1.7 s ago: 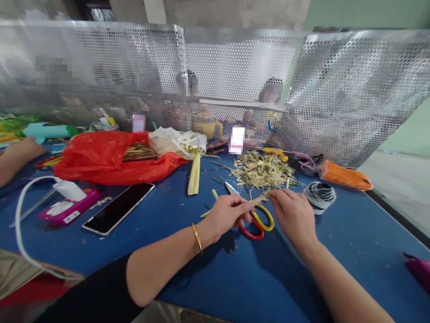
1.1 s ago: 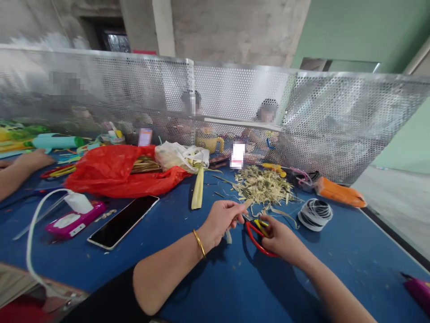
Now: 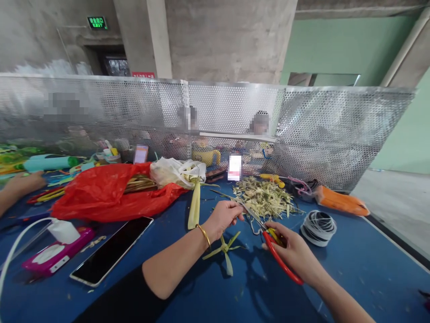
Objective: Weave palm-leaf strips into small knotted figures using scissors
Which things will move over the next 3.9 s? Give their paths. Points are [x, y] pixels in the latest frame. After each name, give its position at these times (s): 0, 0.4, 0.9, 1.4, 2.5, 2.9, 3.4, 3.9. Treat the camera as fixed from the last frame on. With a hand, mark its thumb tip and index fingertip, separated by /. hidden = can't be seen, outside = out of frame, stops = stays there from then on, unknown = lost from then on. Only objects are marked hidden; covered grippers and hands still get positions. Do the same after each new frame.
red and yellow handled scissors: [270, 239] [274, 239] [271, 252] [274, 255] stops
short pale palm-leaf strip: [243, 206] [245, 207] [251, 210] [260, 222] [251, 201] [255, 206] stops
left hand: [244, 209]/[245, 216] [246, 207]/[244, 215] [253, 212]/[252, 209] [253, 222]/[251, 220] [256, 212]/[254, 218] [262, 218]/[259, 221] stops
right hand: [264, 245]/[263, 227] [264, 237]/[264, 230] [270, 236]/[271, 238] [266, 216]/[265, 215] [263, 229]/[252, 223] [262, 223]/[262, 230] [262, 223]/[265, 223] [263, 225]/[260, 222]

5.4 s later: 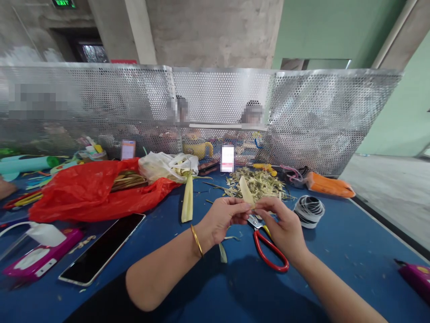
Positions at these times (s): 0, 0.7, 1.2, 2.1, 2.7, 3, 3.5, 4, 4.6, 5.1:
short pale palm-leaf strip: [247, 194] [252, 196] [253, 198] [251, 197] [250, 199] [251, 200] [253, 203] [248, 198] [251, 202] [251, 200]

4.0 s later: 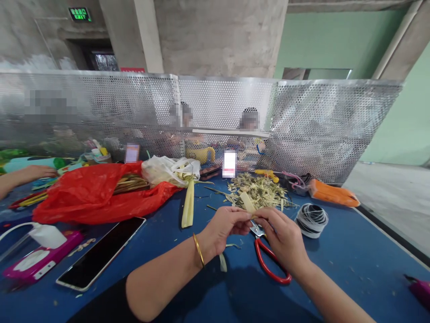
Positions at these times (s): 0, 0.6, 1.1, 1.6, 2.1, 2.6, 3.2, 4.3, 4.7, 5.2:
short pale palm-leaf strip: [249, 205] [252, 208] [252, 206] [253, 209] [255, 212] [253, 209] [257, 213] stops
right hand: [260, 219]/[252, 217] [259, 216]/[259, 220] [260, 217]/[257, 215] [260, 216]/[259, 222] [260, 216]/[261, 220] [259, 216]/[257, 221] [261, 215]/[264, 213] [258, 217]/[260, 216] [258, 217]/[258, 212] [258, 216]/[256, 220]

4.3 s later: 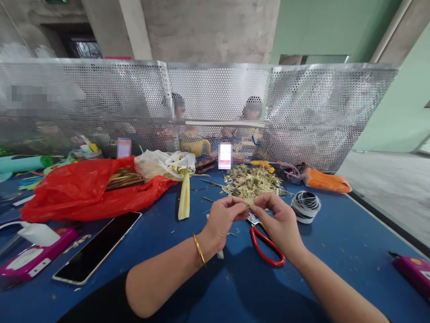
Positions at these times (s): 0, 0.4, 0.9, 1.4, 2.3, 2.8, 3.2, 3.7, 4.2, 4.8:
red and yellow handled scissors: [260, 236] [260, 236] [260, 236] [260, 236] [260, 236] [260, 233] [257, 218] [253, 214] [255, 217] [252, 219]
short pale palm-leaf strip: [249, 204] [250, 205] [249, 204] [251, 205] [249, 207] [232, 190] [228, 187] stops
left hand: [249, 205]/[248, 206] [250, 204]/[249, 207] [249, 204]/[248, 205] [251, 205]/[251, 207] [251, 205]/[249, 208] [236, 189]/[233, 194] [230, 184]/[228, 189] [227, 182]/[227, 186] [230, 185]/[228, 189] [227, 186]/[227, 189]
right hand: [253, 206]/[255, 205] [253, 206]/[253, 202] [253, 206]/[251, 209] [254, 204]/[253, 204] [247, 206]/[250, 213] [275, 240]/[263, 224] [260, 225]/[252, 213] [249, 231]/[249, 203] [249, 225]/[246, 207] [245, 224]/[243, 208]

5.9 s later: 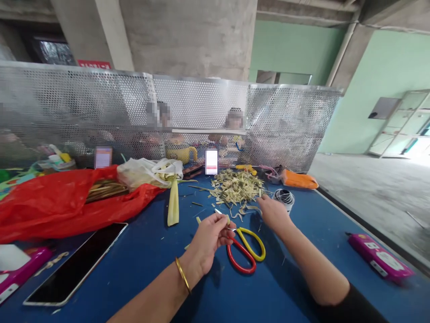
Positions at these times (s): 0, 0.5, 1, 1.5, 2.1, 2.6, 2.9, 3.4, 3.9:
short pale palm-leaf strip: [228, 222] [241, 243] [239, 244] [240, 245] [241, 245] [240, 244] [241, 244] [239, 233] [247, 230]
thin grey binding thread: hidden hidden hidden hidden hidden hidden [265, 202] [263, 228] [286, 231]
left hand: [227, 217]/[230, 223] [242, 235]/[240, 241] [245, 238]/[241, 244] [240, 240]/[243, 245] [241, 242]/[243, 246] [242, 242]/[243, 247] [242, 241]/[244, 248] [242, 229]/[240, 234] [246, 227]/[247, 231]
right hand: [262, 209]/[256, 209] [256, 205]/[258, 206] [257, 204]/[257, 208] [249, 203]/[248, 207] [244, 209]/[240, 209] unknown

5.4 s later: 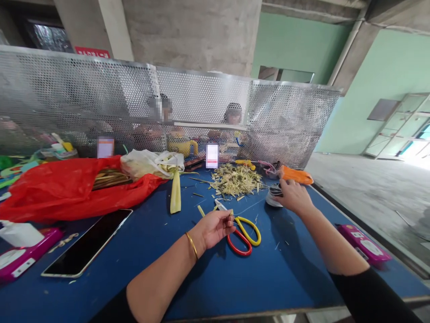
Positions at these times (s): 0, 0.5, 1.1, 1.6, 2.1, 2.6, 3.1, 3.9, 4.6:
red and yellow handled scissors: [239, 230] [239, 230] [239, 230] [243, 234] [288, 249] [277, 242] [275, 240] [259, 194] [247, 196]
short pale palm-leaf strip: [231, 214] [230, 212] [231, 211] [230, 210] [228, 209] [229, 209] [216, 195] [207, 189] [206, 189]
thin grey binding thread: [250, 207] [246, 214] [247, 207] [247, 209] [246, 207] [245, 210] [218, 218] [214, 205] [212, 206]
left hand: [231, 211]/[231, 215] [230, 210]/[229, 214] [229, 209]/[230, 213] [229, 207]/[229, 211] [227, 206]/[227, 210] [228, 207]/[228, 211] [215, 194]/[214, 197] [207, 189]/[205, 191] [206, 188]/[204, 191]
right hand: [275, 196]/[276, 186] [257, 220]/[256, 220] [259, 178]/[256, 174] [257, 245]/[245, 228] [286, 244]/[278, 247] [277, 231]/[267, 238] [268, 244]/[263, 243] [253, 199]/[257, 202] [243, 195]/[242, 193]

